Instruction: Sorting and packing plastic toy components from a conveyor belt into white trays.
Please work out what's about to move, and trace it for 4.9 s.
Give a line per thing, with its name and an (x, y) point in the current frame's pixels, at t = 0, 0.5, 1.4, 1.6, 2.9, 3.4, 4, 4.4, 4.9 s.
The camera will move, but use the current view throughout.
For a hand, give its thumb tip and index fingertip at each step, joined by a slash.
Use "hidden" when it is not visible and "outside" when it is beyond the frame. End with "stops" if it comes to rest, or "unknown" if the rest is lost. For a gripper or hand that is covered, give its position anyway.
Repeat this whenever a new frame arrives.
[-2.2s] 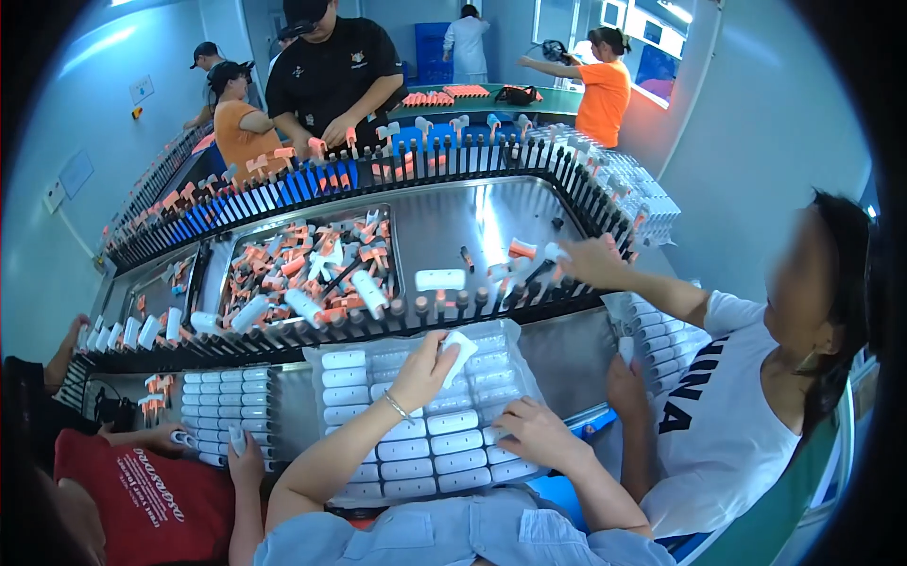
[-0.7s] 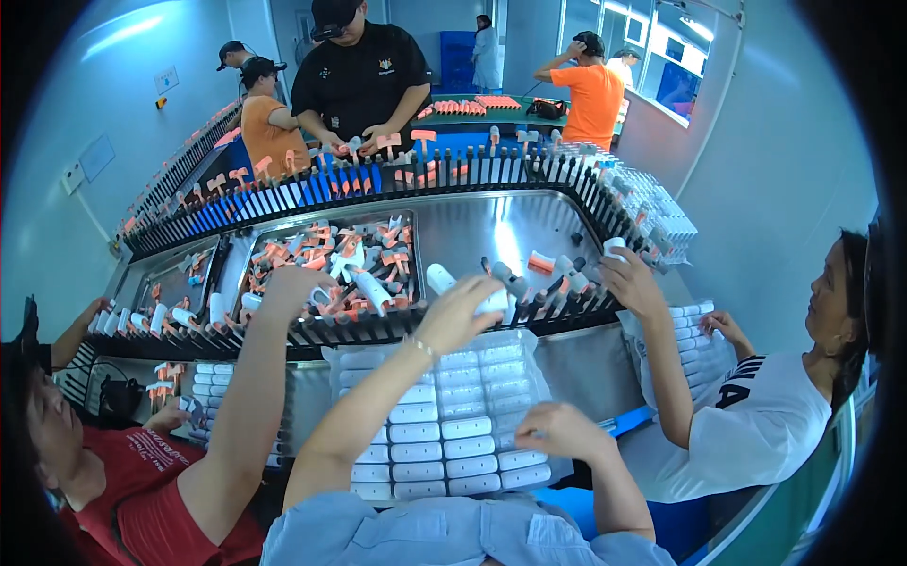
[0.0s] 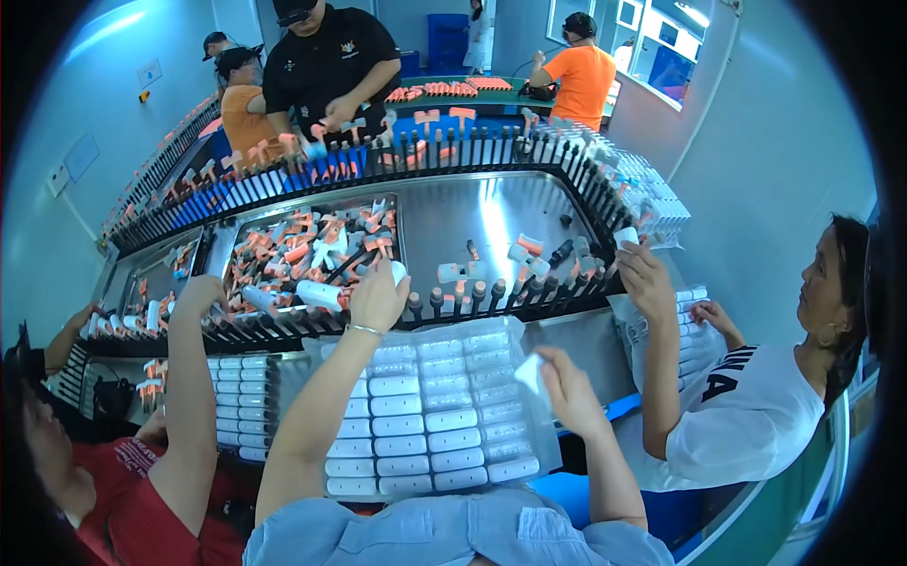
white plastic shell: (531, 374) (552, 271) hidden hidden hidden hidden hidden hidden hidden
white plastic shell: (451, 419) (456, 419) (373, 285) (369, 275) hidden hidden hidden hidden hidden
white plastic shell: (453, 440) (453, 440) (497, 325) (514, 320) hidden hidden hidden hidden hidden
white plastic shell: (394, 385) (394, 385) (394, 385) (394, 385) (480, 284) (455, 265) hidden hidden hidden
white plastic shell: (456, 460) (456, 460) (456, 460) (456, 460) (466, 436) (506, 343) (405, 270) hidden hidden
white plastic shell: (395, 405) (395, 405) (395, 405) (395, 405) (395, 405) (395, 405) (413, 398) (410, 346) (334, 269)
left hand: (403, 280)/(384, 266) (456, 431)/(452, 417) (378, 299)/(374, 269) (373, 292)/(365, 269) (483, 299)/(467, 275) (460, 276)/(445, 264) (422, 411)/(421, 393) (413, 343)/(400, 330) (342, 275)/(333, 254)
right hand: (538, 373)/(540, 357) (542, 272)/(560, 261) (481, 339)/(483, 311) (496, 331)/(501, 300) (470, 440)/(473, 429) (508, 348)/(510, 334) (406, 291)/(415, 258) (472, 435)/(474, 423) (470, 457)/(472, 442)

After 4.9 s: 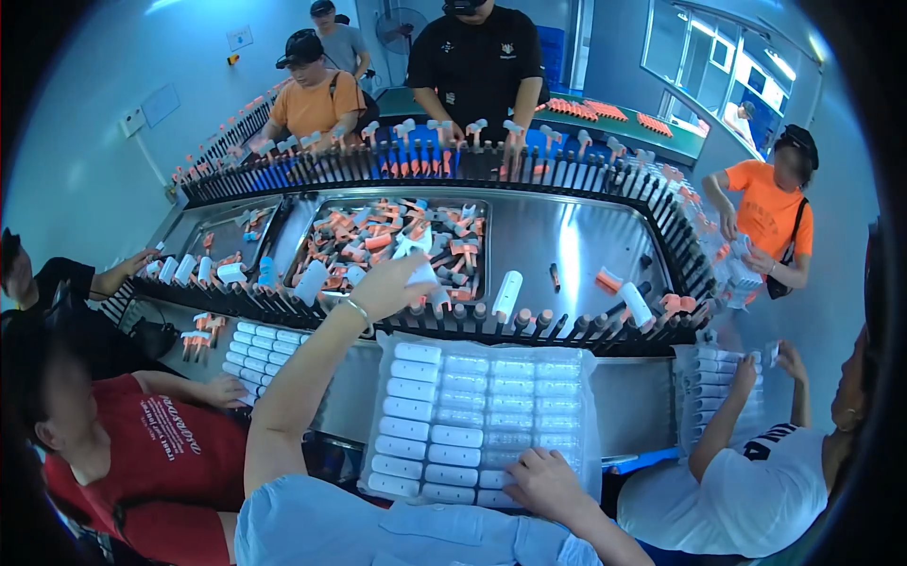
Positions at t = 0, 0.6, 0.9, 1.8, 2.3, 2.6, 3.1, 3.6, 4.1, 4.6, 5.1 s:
white plastic shell: (421, 273) (351, 259) hidden hidden hidden hidden hidden hidden hidden hidden hidden
white plastic shell: (500, 480) (568, 409) (595, 324) (445, 283) hidden hidden hidden hidden hidden hidden hidden
white plastic shell: (456, 436) (456, 436) (456, 436) (467, 434) (467, 435) (493, 314) (461, 276) hidden hidden hidden hidden
white plastic shell: (499, 498) (499, 498) (499, 498) (499, 498) (499, 498) (506, 495) (593, 363) (512, 292) hidden hidden hidden
white plastic shell: (453, 456) (453, 456) (453, 456) (453, 456) (453, 456) (453, 456) (453, 456) (467, 451) (465, 452) (484, 308) (442, 275)
white plastic shell: (550, 502) (550, 502) (550, 502) (550, 502) (550, 502) (550, 502) (550, 502) (550, 496) (549, 490) (548, 484) (553, 477)
left hand: (431, 282)/(424, 258) (362, 263)/(339, 259) (429, 383)/(428, 373) (470, 428)/(469, 412) (471, 442)/(474, 426) (504, 309)/(489, 308) (475, 288)/(456, 266) (471, 446)/(475, 428) (466, 461)/(468, 446) (490, 328)/(494, 296) (456, 285)/(437, 270)
right hand: (510, 490)/(517, 476) (575, 416)/(581, 398) (600, 324)/(613, 317) (443, 318)/(441, 280) (525, 494)/(523, 476) (519, 501)/(515, 486) (602, 386)/(604, 359) (528, 306)/(515, 271) (488, 364)/(475, 337) (553, 497)/(553, 481) (551, 489)/(550, 465)

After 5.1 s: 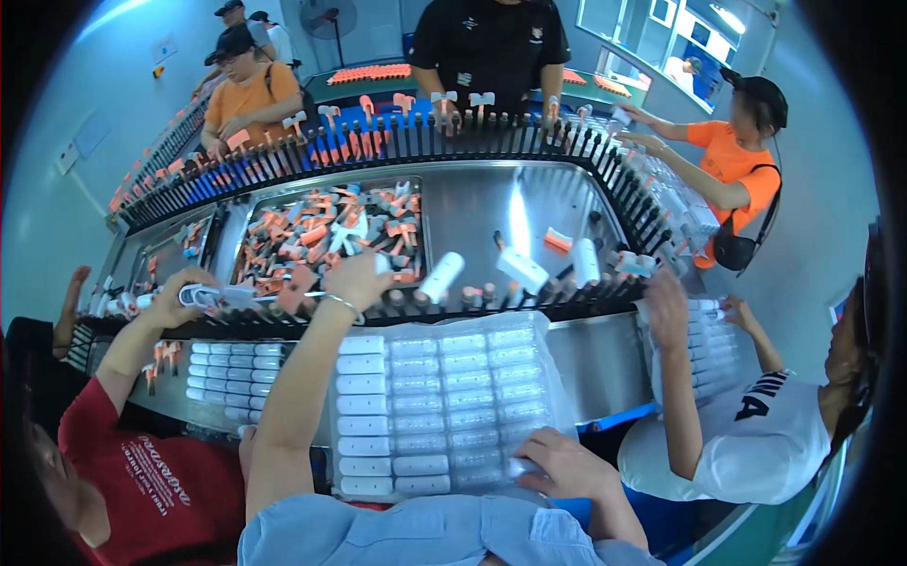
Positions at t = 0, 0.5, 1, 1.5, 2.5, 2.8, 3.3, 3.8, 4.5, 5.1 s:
white plastic shell: (523, 466) (593, 271) (507, 256) hidden hidden hidden hidden hidden hidden hidden
white plastic shell: (360, 344) (360, 344) (360, 344) (363, 341) (424, 270) hidden hidden hidden hidden hidden
white plastic shell: (421, 464) (421, 464) (421, 464) (421, 464) (484, 406) (607, 340) (625, 247) hidden hidden hidden
white plastic shell: (360, 364) (360, 364) (360, 364) (360, 364) (360, 364) (360, 364) (360, 364) (368, 350) (497, 347) (496, 341)
white plastic shell: (422, 485) (422, 485) (422, 485) (422, 485) (422, 485) (422, 485) (422, 485) (422, 485) (474, 437) (519, 389)
left hand: (392, 274)/(371, 262) (345, 345)/(336, 326) (369, 364)/(367, 349) (370, 343)/(364, 327) (430, 280)/(412, 261) (369, 360)/(367, 338) (366, 380)/(364, 366) (372, 354)/(364, 339) (505, 359)/(495, 331) (501, 352)/(491, 327)
right hand: (523, 479)/(517, 454) (592, 284)/(587, 259) (506, 268)/(508, 247) (422, 333)/(405, 297) (470, 412)/(471, 379) (597, 335)/(604, 317) (616, 248)/(623, 247) (480, 402)/(478, 382) (414, 477)/(409, 456) (510, 398)/(510, 363)

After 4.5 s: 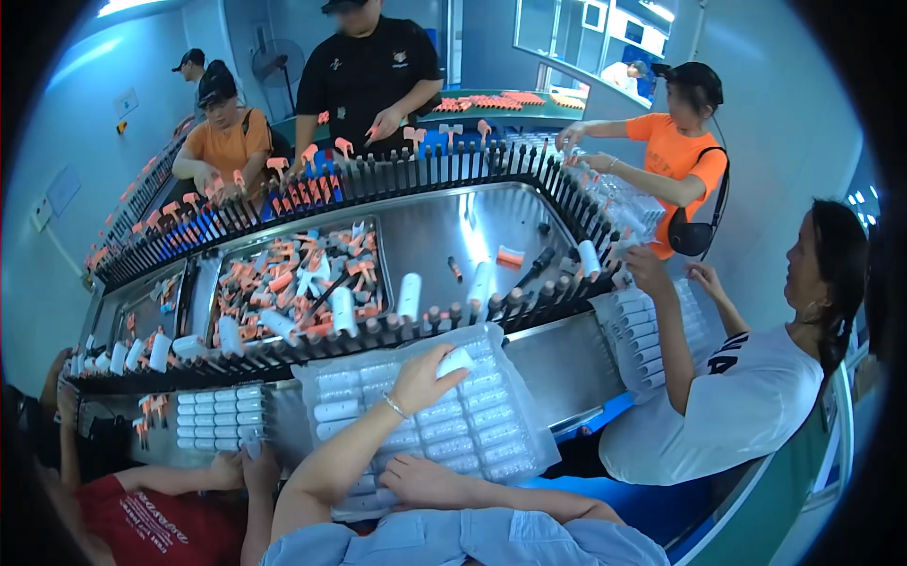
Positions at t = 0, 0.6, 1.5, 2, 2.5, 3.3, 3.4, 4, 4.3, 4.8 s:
white plastic shell: (453, 364) (451, 359) (450, 357) (451, 356) (299, 369) (396, 290) (392, 289) hidden hidden hidden
white plastic shell: (442, 451) (474, 399) (584, 261) (511, 257) hidden hidden hidden hidden hidden hidden
white plastic shell: (337, 410) (337, 410) (337, 410) (337, 410) (337, 410) (479, 400) (481, 396) (485, 388) (482, 387) (491, 383)
left hand: (466, 375)/(453, 351) (461, 369)/(449, 348) (463, 366)/(450, 346) (466, 367)/(453, 343) (301, 361)/(302, 357) (411, 292)/(388, 285) (406, 294)/(384, 287) (315, 385)/(296, 372) (311, 397)/(323, 401) (344, 399)/(333, 380)
right hand: (396, 501)/(387, 481) (469, 409)/(466, 376) (585, 274)/(588, 250) (512, 264)/(519, 253) (346, 405)/(353, 396) (485, 398)/(487, 381) (487, 397)/(489, 380) (480, 398)/(489, 378) (480, 397)/(486, 377) (488, 393)/(494, 376)

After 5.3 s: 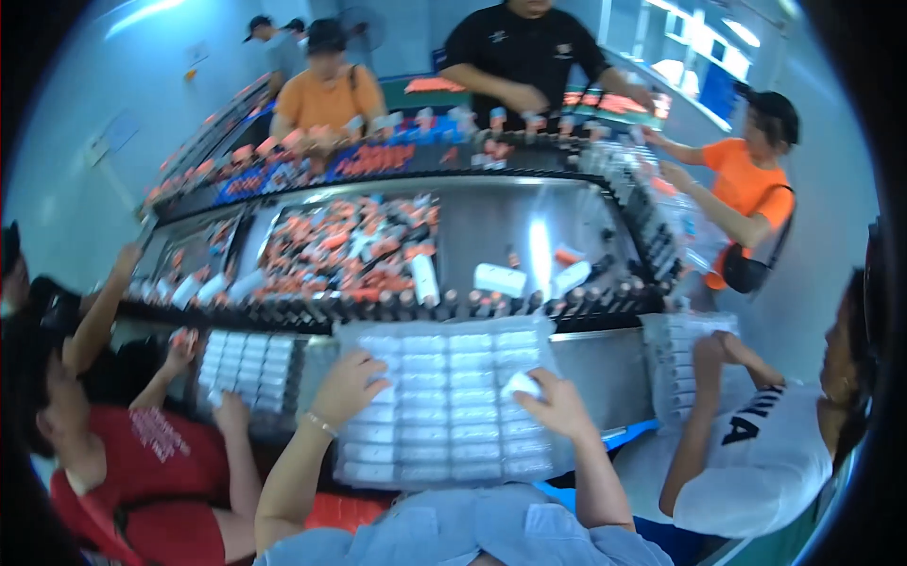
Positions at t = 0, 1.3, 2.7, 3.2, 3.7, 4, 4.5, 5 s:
white plastic shell: (520, 386) (626, 267) hidden hidden hidden hidden hidden hidden
white plastic shell: (374, 395) (421, 366) (537, 313) (469, 316) (440, 348) (453, 347) (441, 326) (399, 260)
orange plastic piece: hidden hidden (558, 265) (558, 192) (525, 214) (545, 211) (578, 206) (578, 206)
left hand: (385, 381)/(381, 367) (429, 370)/(425, 357) (537, 330)/(534, 316) (464, 329)/(465, 314) (442, 360)/(435, 345) (456, 356)/(448, 341) (446, 334)/(437, 306) (410, 261)/(386, 260)
right hand: (517, 397)/(529, 379) (630, 276)/(635, 254) (533, 287)/(537, 271) (490, 193)/(503, 167) (485, 220)/(504, 208) (523, 186)/(534, 169) (493, 393)/(493, 381) (412, 423)/(413, 417)

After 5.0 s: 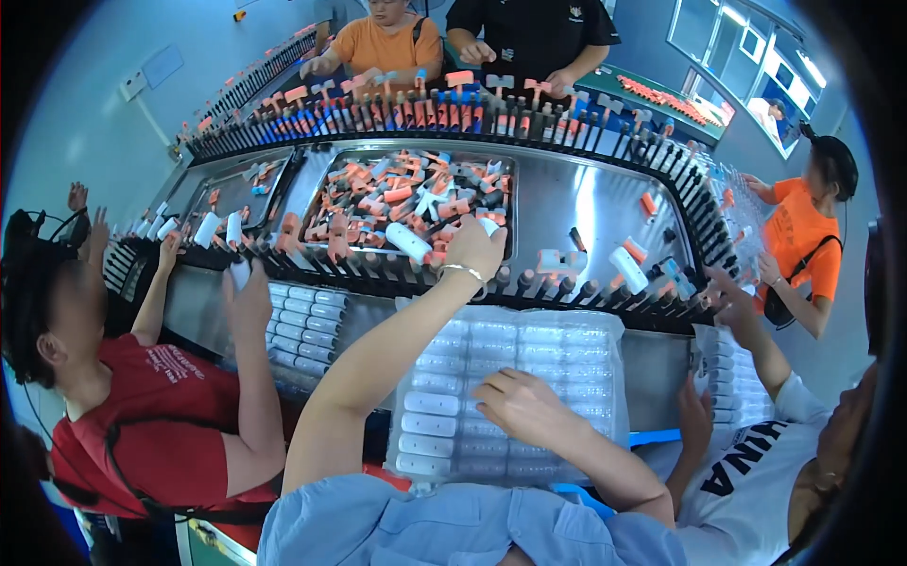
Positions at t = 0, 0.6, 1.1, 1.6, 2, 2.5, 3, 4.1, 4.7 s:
white plastic shell: (437, 383) (476, 365) (542, 242) (443, 231) hidden hidden hidden hidden hidden
white plastic shell: (431, 405) (431, 405) (444, 422) (429, 390) (414, 324) (609, 303) (575, 252) hidden hidden
white plastic shell: (428, 424) (428, 424) (428, 424) (428, 424) (421, 440) (475, 418) (590, 415) hidden hidden
white plastic shell: (425, 446) (425, 446) (425, 446) (425, 446) (425, 446) (425, 446) (425, 446) (425, 446) (448, 413)
left hand: (502, 232)/(473, 226) (397, 295)/(379, 271) (434, 434)/(440, 415) (408, 393)/(411, 376) (415, 313)/(422, 310) (623, 303)/(614, 280) (582, 267)/(593, 243) (441, 410)/(437, 398) (461, 435)/(450, 399)
right hand: (487, 408)/(489, 401) (493, 377)/(498, 358) (551, 245)/(550, 228) (459, 241)/(452, 211) (438, 448)/(442, 440) (495, 436)/(494, 414) (599, 421)/(600, 407) (556, 317)/(559, 295) (602, 382)/(616, 362)

